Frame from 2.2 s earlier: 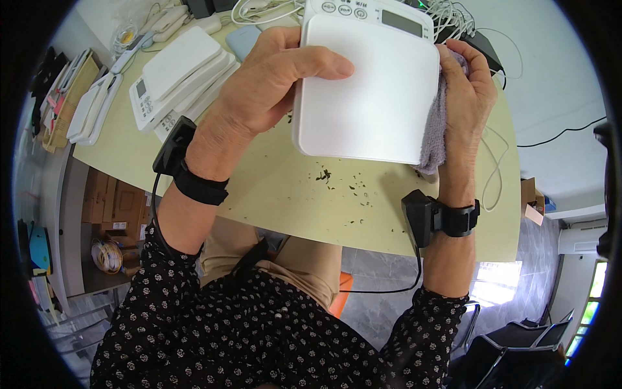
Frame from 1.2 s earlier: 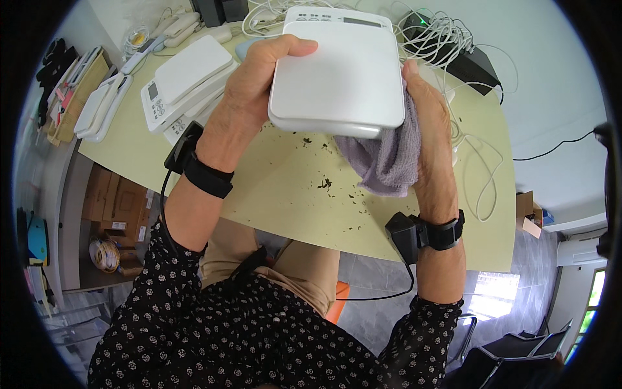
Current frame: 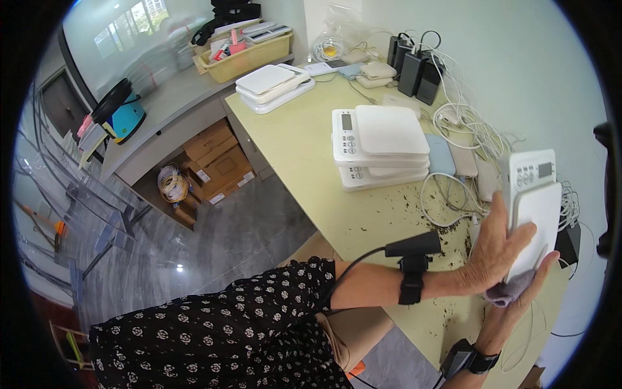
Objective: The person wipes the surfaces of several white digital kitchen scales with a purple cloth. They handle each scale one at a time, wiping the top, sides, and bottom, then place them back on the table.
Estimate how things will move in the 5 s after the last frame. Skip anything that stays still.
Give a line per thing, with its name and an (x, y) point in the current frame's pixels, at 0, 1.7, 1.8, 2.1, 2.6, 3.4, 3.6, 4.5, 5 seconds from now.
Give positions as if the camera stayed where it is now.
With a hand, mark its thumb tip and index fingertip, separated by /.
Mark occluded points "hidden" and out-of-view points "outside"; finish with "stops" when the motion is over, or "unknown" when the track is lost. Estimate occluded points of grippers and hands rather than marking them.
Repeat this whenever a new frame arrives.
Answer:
white digital kitchen scale: (531, 214) (499, 252) (500, 246) (498, 248) (498, 239) (490, 232) (489, 239) (481, 265) (487, 249)
purple cloth: (508, 289) (527, 283) (525, 282) (522, 288) (513, 295) (502, 286) (505, 286) (530, 275) (505, 286)
left hand: (529, 226)/(516, 195) (512, 219)/(514, 216) (511, 215)/(513, 212) (511, 220)/(514, 216) (509, 206)/(506, 205) (501, 196)/(500, 204) (499, 207)/(496, 210) (495, 229)/(493, 229) (501, 216)/(497, 223)
right hand: (555, 253)/(534, 234) (560, 248)/(539, 242) (558, 247)/(536, 240) (560, 248)/(537, 246) (553, 246)/(527, 238) (547, 242)/(517, 239) (550, 241)/(523, 238) (568, 250)/(542, 241) (550, 243)/(523, 244)

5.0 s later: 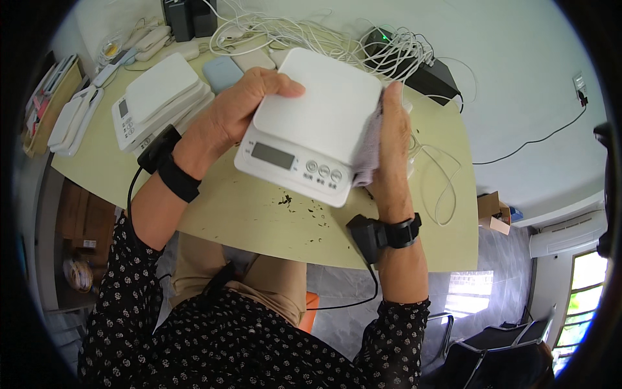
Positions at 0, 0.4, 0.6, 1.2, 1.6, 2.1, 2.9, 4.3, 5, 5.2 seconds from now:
white digital kitchen scale: (310, 127) (296, 106) (301, 109) (297, 107) (323, 147) (323, 147) (321, 148) (317, 149) (318, 147) (298, 100)
purple cloth: (368, 151) (346, 162) (354, 162) (350, 165) (398, 133) (397, 135) (398, 129) (396, 128) (396, 127) (351, 159)
left hand: (301, 88)/(308, 97) (284, 65)/(294, 76) (289, 71)/(296, 82) (288, 71)/(300, 81) (319, 109)/(329, 108) (322, 113)/(331, 108) (320, 109)/(328, 113) (316, 110)/(321, 116) (319, 106)/(325, 112) (289, 64)/(301, 71)
right hand: (396, 84)/(362, 101) (374, 85)/(340, 98) (380, 85)/(344, 95) (369, 87)/(337, 102) (420, 88)/(380, 92) (417, 88)/(381, 98) (424, 86)/(383, 95) (425, 85)/(383, 97) (423, 89)/(383, 95) (382, 83)/(345, 96)

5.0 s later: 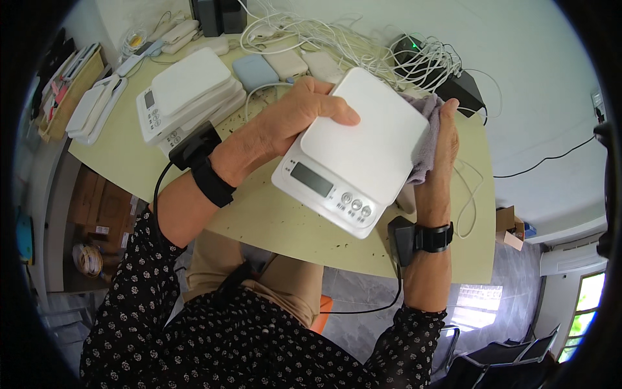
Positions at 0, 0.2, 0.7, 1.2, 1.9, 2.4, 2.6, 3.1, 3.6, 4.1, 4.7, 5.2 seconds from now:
white digital kitchen scale: (352, 153) (333, 105) (358, 140) (342, 76) (355, 103) (342, 70) (358, 105) (351, 76) (360, 106) (352, 108) (346, 86) (339, 67)
purple cloth: (426, 138) (381, 167) (424, 146) (377, 146) (411, 143) (384, 149) (407, 143) (391, 145) (414, 140) (409, 144) (396, 147) (383, 146)
left hand: (356, 112)/(360, 118) (327, 68)/(336, 75) (353, 100)/(358, 104) (330, 51)/(328, 43) (337, 69)/(345, 73) (317, 54)/(324, 56) (347, 92)/(349, 84) (327, 63)/(331, 56) (346, 95)/(349, 84) (336, 98)/(344, 84) (324, 73)/(333, 69) (316, 53)/(322, 50)
right hand: (455, 102)/(415, 104) (416, 94)/(378, 103) (447, 95)/(409, 105) (426, 98)/(390, 96) (431, 90)/(414, 91) (410, 89)/(397, 95) (434, 90)/(426, 92) (417, 88)/(410, 92) (442, 89)/(432, 93) (440, 91)/(425, 95) (423, 89)/(408, 94) (411, 92)/(395, 93)

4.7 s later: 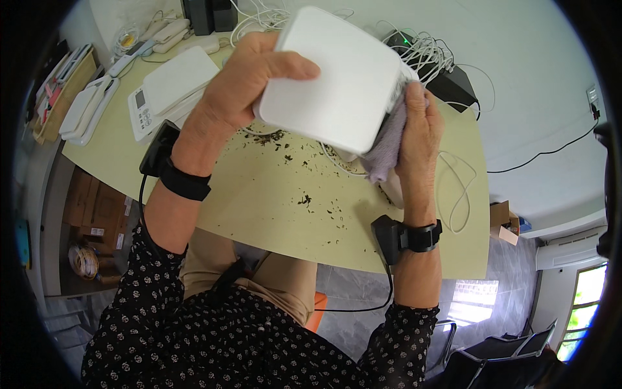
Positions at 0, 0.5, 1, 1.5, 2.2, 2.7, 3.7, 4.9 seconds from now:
white digital kitchen scale: (335, 81) (328, 63) (344, 106) (345, 104) (345, 99) (341, 95) (331, 66) (322, 57)
purple cloth: (387, 142) (374, 141) (408, 133) (402, 139) (434, 125) (428, 109) (388, 138) (381, 144)
left hand: (313, 68)/(322, 65) (304, 49)/(311, 45) (331, 87)/(337, 84) (333, 90)/(339, 84) (314, 71)/(326, 65) (310, 70)/(323, 65) (309, 57)/(314, 50) (300, 52)/(303, 45)
right hand: (414, 83)/(399, 89) (402, 87)/(385, 88) (429, 86)/(414, 91) (425, 86)/(411, 92) (471, 101)/(436, 89) (467, 89)/(443, 77) (388, 108)/(385, 97) (376, 113)/(373, 101)

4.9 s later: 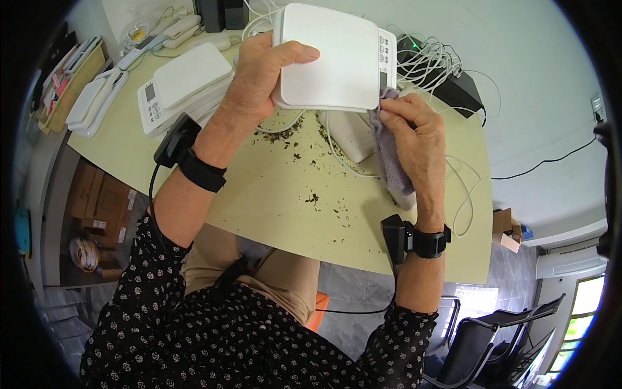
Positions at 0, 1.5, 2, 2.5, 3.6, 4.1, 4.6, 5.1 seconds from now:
white digital kitchen scale: (334, 58) (351, 92) (332, 57) (327, 56) (332, 64) (335, 68) (334, 71) (338, 80)
purple cloth: (389, 146) (416, 132) (380, 145) (347, 151) (344, 157) (381, 144) (376, 142) (384, 137)
left hand: (313, 52)/(315, 45) (330, 78)/(337, 66) (308, 47)/(313, 41) (317, 49)/(314, 38) (320, 58)/(322, 56) (320, 60)/(322, 56) (312, 54)/(314, 55) (309, 57)/(310, 58)
right hand: (384, 115)/(382, 104) (424, 103)/(424, 93) (386, 107)/(386, 100) (353, 109)/(355, 104) (347, 118)/(349, 111) (384, 104)/(387, 103) (380, 103)/(384, 100) (390, 99)/(392, 95)

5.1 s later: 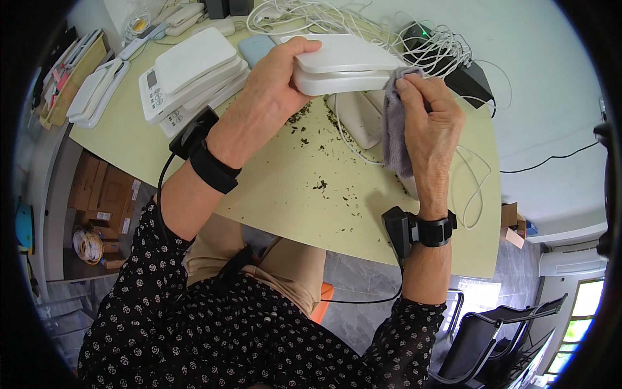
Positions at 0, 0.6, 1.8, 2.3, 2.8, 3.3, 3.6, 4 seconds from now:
white digital kitchen scale: (348, 64) (347, 38) (369, 57) (359, 65) (344, 64) (327, 44) (343, 64) (339, 86)
purple cloth: (396, 123) (411, 119) (422, 120) (414, 127) (400, 132) (418, 126) (452, 115) (418, 98)
left hand: (317, 39)/(318, 41) (324, 25)/(325, 17) (333, 59)/(341, 30) (311, 79)/(314, 40) (303, 76)/(309, 38) (289, 31)/(291, 9) (299, 62)/(299, 29) (301, 44)/(313, 48)
right hand: (403, 84)/(404, 80) (422, 80)/(421, 76) (454, 79)/(433, 71) (452, 76)/(425, 68) (447, 75)/(419, 66) (452, 77)/(424, 73) (480, 90)/(453, 75) (438, 77)/(415, 68)

